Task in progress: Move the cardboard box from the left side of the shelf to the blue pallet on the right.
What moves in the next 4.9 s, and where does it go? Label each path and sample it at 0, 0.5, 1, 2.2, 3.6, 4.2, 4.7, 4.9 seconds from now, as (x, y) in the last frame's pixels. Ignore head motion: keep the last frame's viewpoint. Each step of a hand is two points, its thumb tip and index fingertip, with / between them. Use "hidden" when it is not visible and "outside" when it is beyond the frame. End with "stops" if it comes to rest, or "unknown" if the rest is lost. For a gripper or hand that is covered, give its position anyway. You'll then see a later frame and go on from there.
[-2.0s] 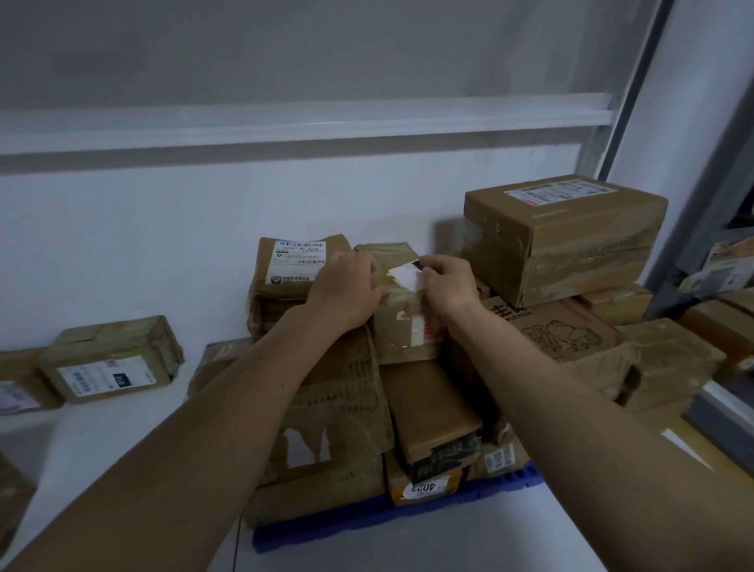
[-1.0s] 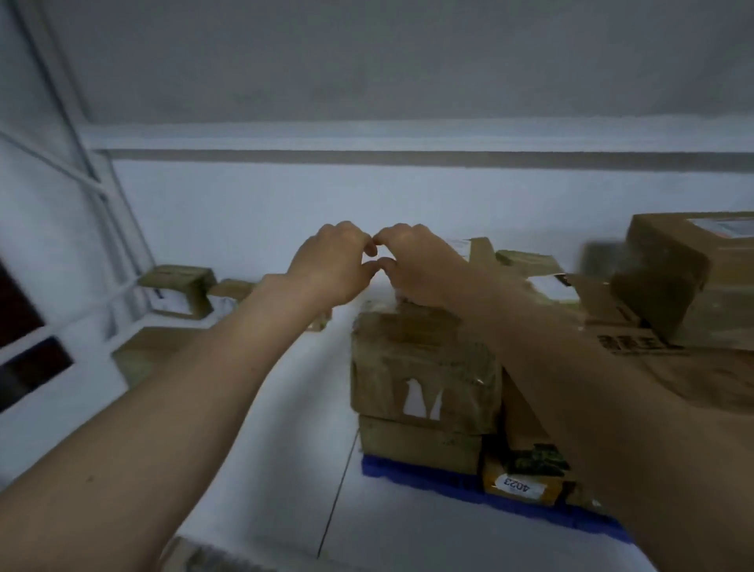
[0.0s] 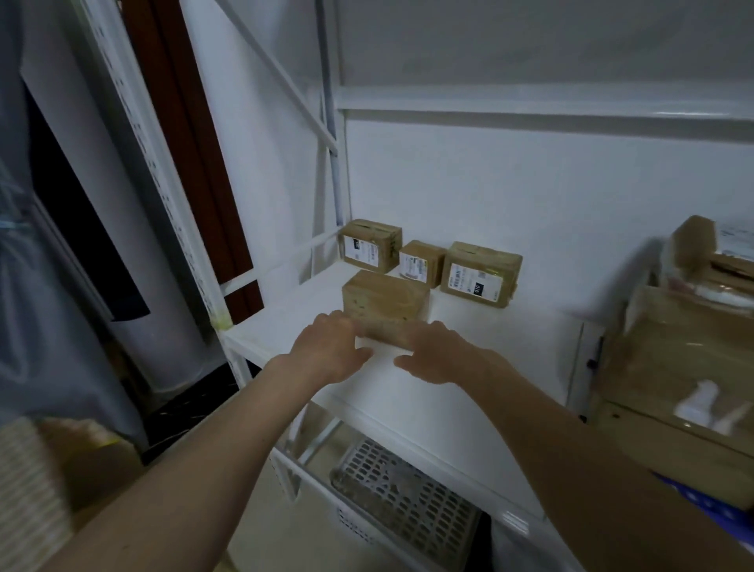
medium cardboard box with pale label: (385, 303) (385, 303) (381, 301) (442, 299) outside outside outside outside
left hand: (373, 346)/(362, 329) (332, 330)/(329, 317) (372, 281)/(351, 266) (409, 300)/(414, 258) outside outside outside outside
right hand: (392, 354)/(399, 331) (345, 344)/(358, 334) (400, 293)/(427, 280) (452, 330)/(484, 320) unknown

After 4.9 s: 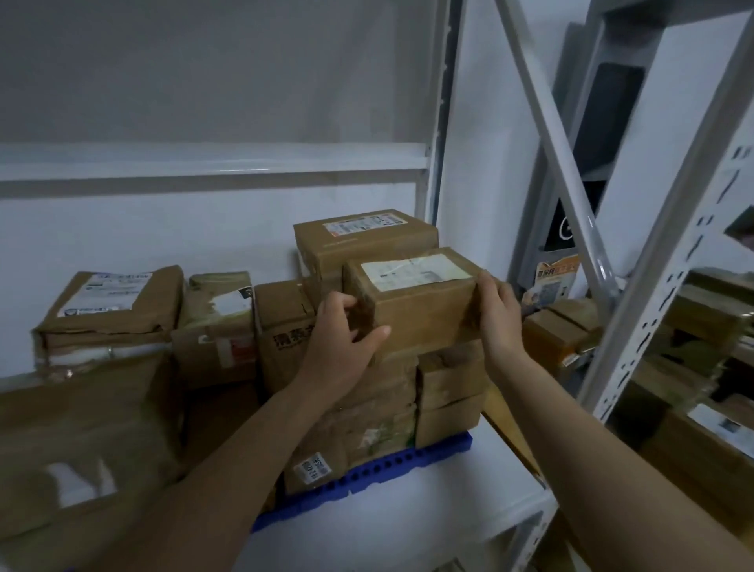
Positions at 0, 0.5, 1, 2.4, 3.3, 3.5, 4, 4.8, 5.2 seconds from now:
medium cardboard box with pale label: (416, 302) (399, 305) (372, 312) (359, 314) stops
left hand: (386, 324)/(361, 304) (381, 314)/(344, 301) (347, 316)/(317, 311) outside outside outside outside outside outside
right hand: (481, 270)/(480, 279) (468, 275)/(459, 282) (444, 276)/(431, 284) (35, 520)/outside outside outside outside outside outside

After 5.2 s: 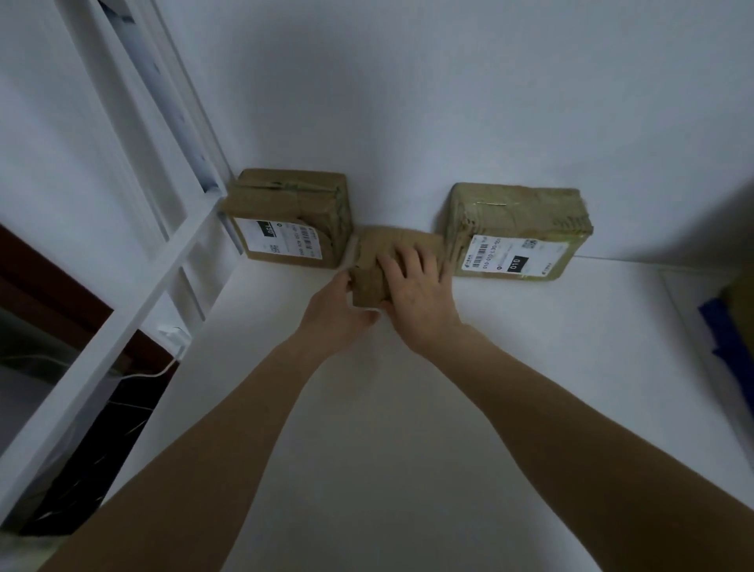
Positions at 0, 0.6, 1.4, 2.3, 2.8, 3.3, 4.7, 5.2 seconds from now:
small creased cardboard box: (391, 264) (399, 284) (463, 336) hidden hidden hidden outside outside
left hand: (379, 312)/(356, 269) (396, 338)/(369, 280) (450, 426)/(419, 352) unknown
right hand: (387, 302)/(385, 254) (405, 313)/(437, 281) (484, 395)/(520, 360) unknown

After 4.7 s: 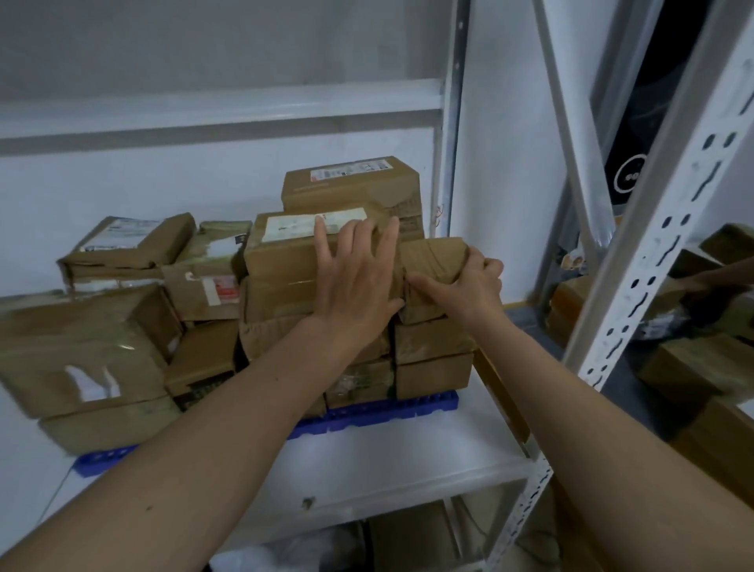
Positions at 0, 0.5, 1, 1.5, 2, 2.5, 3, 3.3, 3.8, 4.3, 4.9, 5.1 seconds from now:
left hand: (407, 299)/(390, 216) (401, 289)/(381, 225) (404, 295)/(380, 223) (336, 243)/(328, 213) (68, 349)/(34, 313) outside outside outside outside outside outside outside
right hand: (408, 273)/(467, 246) (407, 274)/(453, 248) (425, 265)/(469, 241) (343, 225)/(343, 192) (103, 343)/(101, 304) outside outside outside outside outside outside outside

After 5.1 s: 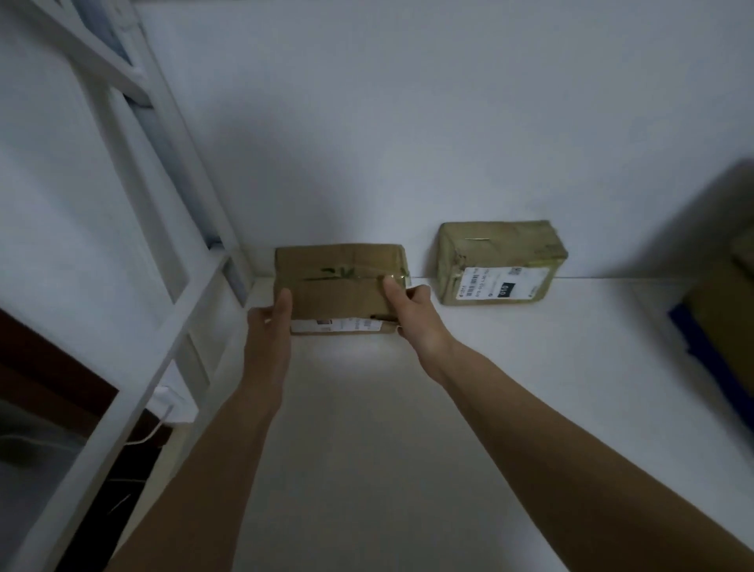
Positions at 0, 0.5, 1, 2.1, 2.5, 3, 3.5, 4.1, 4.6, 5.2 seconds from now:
cardboard box with green lettering: (341, 287) (589, 354) outside outside outside hidden outside outside outside outside
left hand: (281, 291)/(282, 304) (588, 389)/(502, 357) unknown
right hand: (384, 277)/(394, 292) (753, 410)/(723, 355) unknown

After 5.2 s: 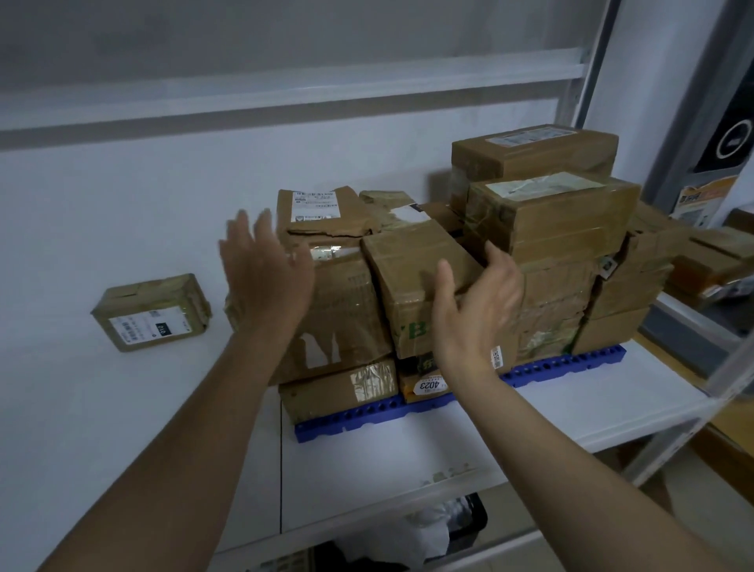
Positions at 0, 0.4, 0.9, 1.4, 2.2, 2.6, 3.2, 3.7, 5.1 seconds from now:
cardboard box with green lettering: (417, 283) (418, 265) (423, 263) (425, 265) (436, 274) stops
olive taped cardboard box with shipping label: (152, 311) (152, 311) (152, 311) (152, 311) (152, 311) (152, 311) (152, 311) (150, 307) (158, 220)
left hand: (297, 241)/(260, 209) (251, 271)/(267, 293) (263, 272)/(270, 295) (271, 269)/(263, 286) (217, 355)/(187, 335) (168, 382)/(143, 363) (101, 352)/(85, 333) (119, 313)/(103, 314) (23, 163)/(112, 176)
right hand: (443, 260)/(489, 243) (382, 288)/(413, 261) (389, 283)/(416, 258) (391, 284)/(418, 258) (279, 365)/(277, 335) (201, 403)/(188, 359) (126, 363)/(135, 320) (157, 303)/(179, 299) (134, 228)/(210, 183)

